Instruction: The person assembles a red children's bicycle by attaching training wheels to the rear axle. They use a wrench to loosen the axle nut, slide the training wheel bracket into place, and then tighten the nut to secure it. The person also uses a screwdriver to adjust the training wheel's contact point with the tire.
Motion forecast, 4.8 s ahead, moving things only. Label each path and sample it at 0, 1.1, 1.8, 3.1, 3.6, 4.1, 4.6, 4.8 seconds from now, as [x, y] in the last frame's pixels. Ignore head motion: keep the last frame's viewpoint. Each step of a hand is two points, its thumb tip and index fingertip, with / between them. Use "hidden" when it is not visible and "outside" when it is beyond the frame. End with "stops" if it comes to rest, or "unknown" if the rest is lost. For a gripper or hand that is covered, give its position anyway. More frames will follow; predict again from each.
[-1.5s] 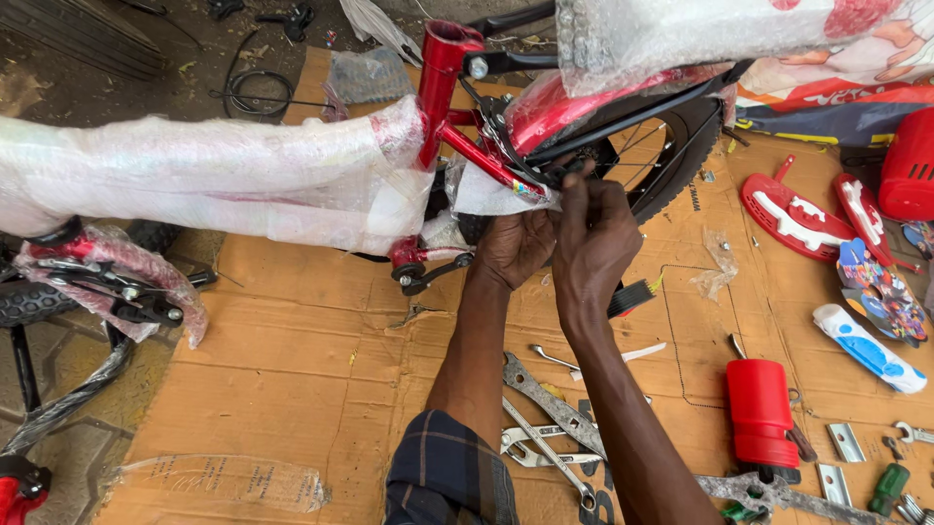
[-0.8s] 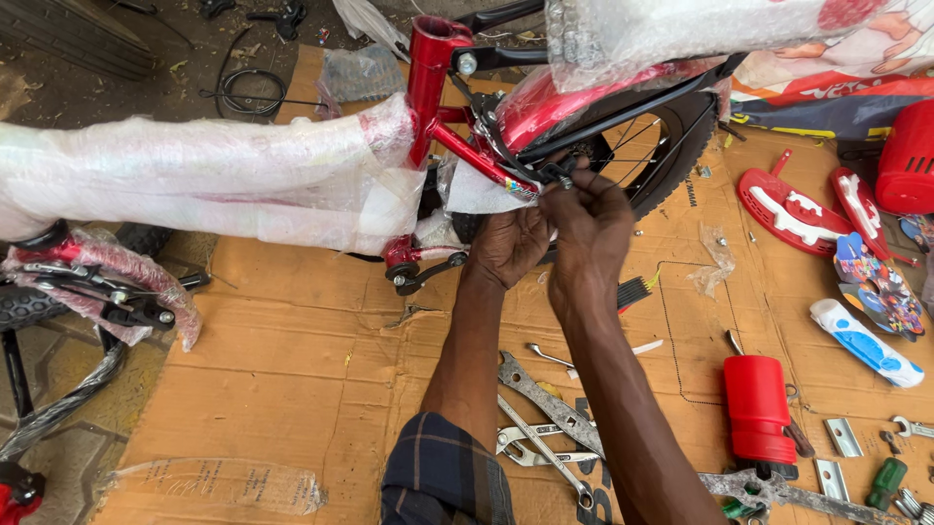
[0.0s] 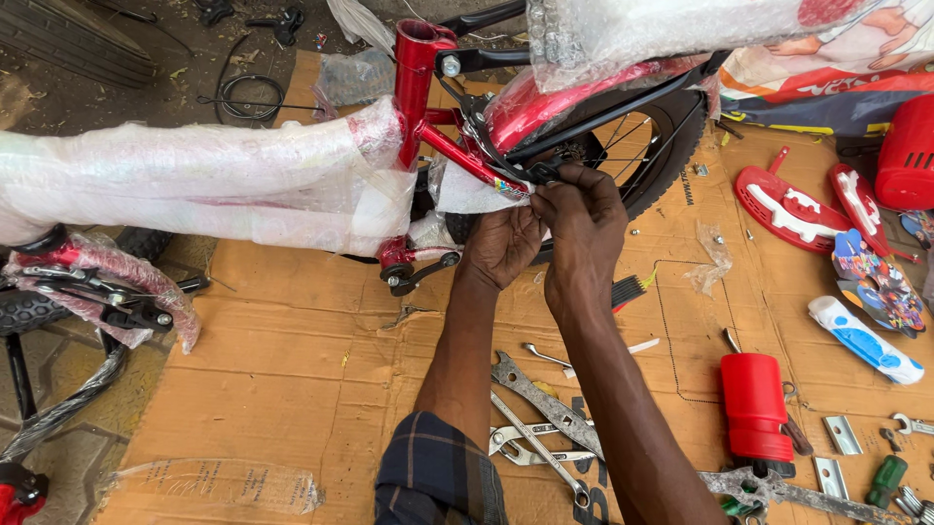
red children's bicycle: [428, 134] [425, 125] [416, 119] [425, 135] [426, 134] [425, 138] stops
small black brake pad: [543, 174] [534, 383] stops
left hand: [515, 184]/[527, 184] [471, 209]/[491, 199] [501, 251]/[458, 252] [564, 187]/[507, 196] [569, 186]/[507, 189] [571, 195]/[532, 203] [588, 199]/[546, 203] [580, 192]/[552, 203]
right hand: [555, 186]/[560, 175] [543, 375]/[533, 368] [563, 164]/[539, 118] [584, 204]/[557, 152] [590, 183]/[564, 152] [611, 156]/[586, 154] [616, 164]/[591, 157] [598, 167]/[595, 135]

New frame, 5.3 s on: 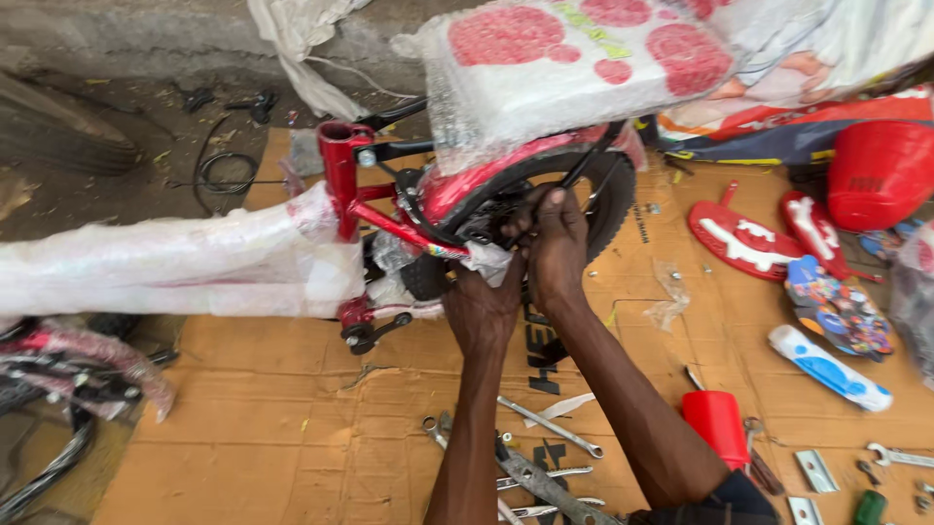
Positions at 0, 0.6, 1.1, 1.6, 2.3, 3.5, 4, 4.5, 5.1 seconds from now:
red children's bicycle: [365, 213] [367, 228] [385, 219] [391, 222] [387, 214] [382, 218] [385, 218] [394, 213] [402, 214]
left hand: [524, 253]/[478, 257] [517, 261]/[504, 272] [505, 268]/[476, 252] [491, 254]/[478, 268] [515, 255]/[426, 243] [502, 237]/[431, 205] [507, 252]/[406, 207] [364, 165]/[333, 159] [378, 181]/[352, 166]
right hand: [556, 188]/[529, 204] [579, 180]/[543, 208] [599, 159]/[553, 174] [578, 153]/[557, 164] [578, 154]/[556, 170] [582, 157]/[553, 177] [591, 152]/[559, 171] [585, 147]/[554, 159] [577, 137]/[557, 155]

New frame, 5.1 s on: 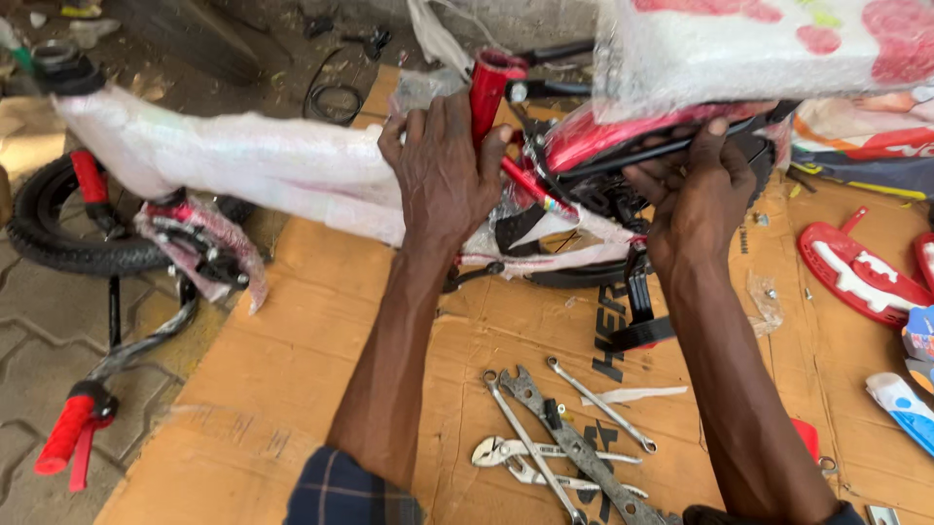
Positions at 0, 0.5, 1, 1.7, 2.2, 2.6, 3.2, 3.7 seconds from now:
red children's bicycle: [511, 168] [497, 159] [498, 171] [493, 172] stops
left hand: [501, 127]/[475, 110] [505, 186]/[470, 106] [532, 215]/[469, 112] [492, 195]/[459, 114] [578, 204]/[533, 197] [571, 209]/[533, 216] [570, 205]/[536, 205] [569, 203]/[537, 206]
right hand: [717, 120]/[685, 137] [612, 168]/[591, 124] [632, 161]/[595, 126] [635, 155]/[597, 132] [631, 169]/[598, 133] [636, 173]/[600, 129] [731, 135]/[824, 112] [727, 125]/[736, 120]

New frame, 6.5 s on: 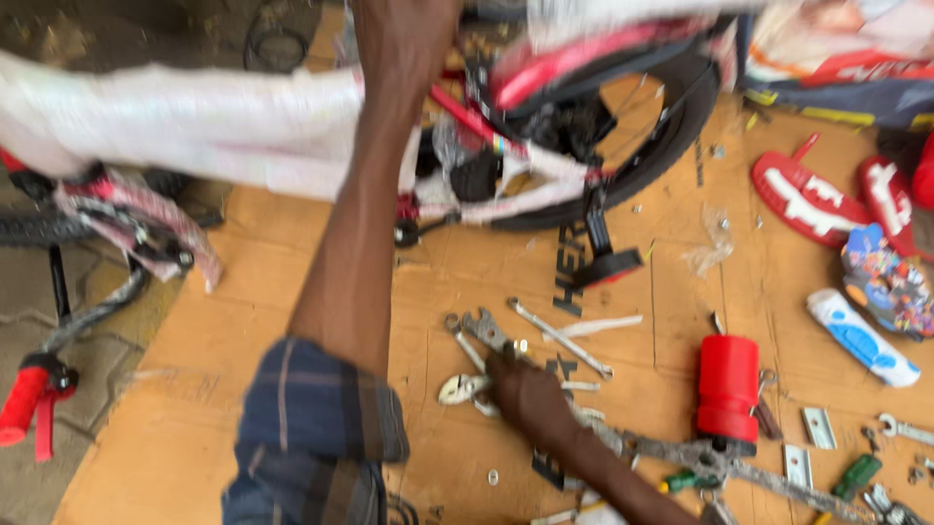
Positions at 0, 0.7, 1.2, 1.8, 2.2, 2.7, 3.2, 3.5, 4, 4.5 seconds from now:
red children's bicycle: hidden [468, 301] [470, 346] [466, 345] [480, 361] [499, 366] [496, 361] [483, 354] [480, 351] [493, 360]
long silver ring wrench: [473, 353] [507, 274] [556, 161] [547, 164] [607, 153] [564, 143] [495, 112] [540, 106] [615, 193] [578, 225]
right hand: [492, 389]/[497, 370] [763, 347]/[738, 292] [659, 194]/[635, 169] [630, 205]/[635, 181] [689, 163]/[700, 119] [579, 61]/[589, 89] [610, 145]/[575, 137] [611, 141]/[576, 133] [586, 189]/[582, 186] [583, 206]/[604, 226]

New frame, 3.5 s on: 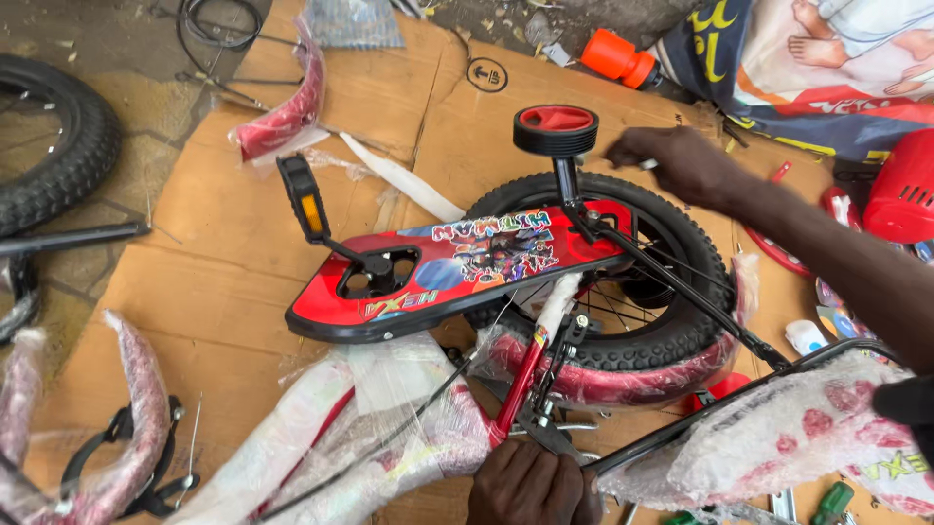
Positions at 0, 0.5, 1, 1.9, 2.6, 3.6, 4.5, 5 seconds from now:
red children's bicycle: [514, 397] [513, 395] [518, 398] [512, 400] [523, 387] [524, 382] stops
long silver ring wrench: [647, 163] [733, 277] [694, 307] [728, 288] hidden hidden hidden hidden
silver axle nut: [591, 217] [601, 217] [606, 225] [624, 210] [609, 153] [499, 106] stops
left hand: [584, 468]/[564, 459] [584, 466]/[564, 463] [583, 473]/[564, 471] [578, 466]/[560, 462] [598, 452]/[574, 459] [593, 445]/[571, 458] stops
right hand: [646, 168]/[611, 155] [619, 218]/[610, 211] [612, 234]/[629, 255] [643, 219]/[661, 240] [617, 191]/[596, 178] [563, 203]/[588, 192] [595, 202]/[581, 193] [574, 200]/[589, 190]

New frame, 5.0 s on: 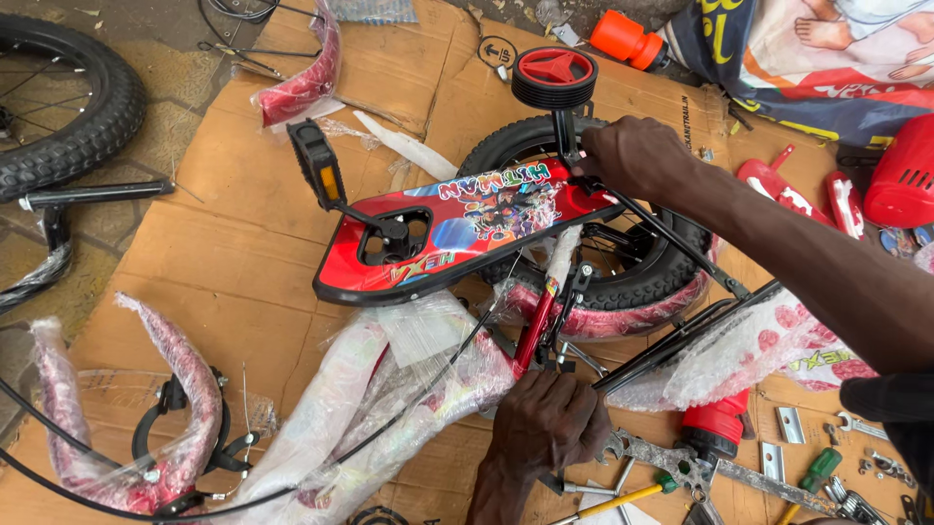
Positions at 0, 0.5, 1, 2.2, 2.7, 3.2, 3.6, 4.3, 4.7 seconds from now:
right hand: [578, 170]/[594, 160] [589, 183]/[586, 159] [590, 176]/[596, 164] [593, 177]/[590, 162] [595, 164]/[593, 153] [622, 196]/[656, 214] [598, 191]/[640, 229] [588, 198]/[640, 234] [586, 196]/[647, 226]

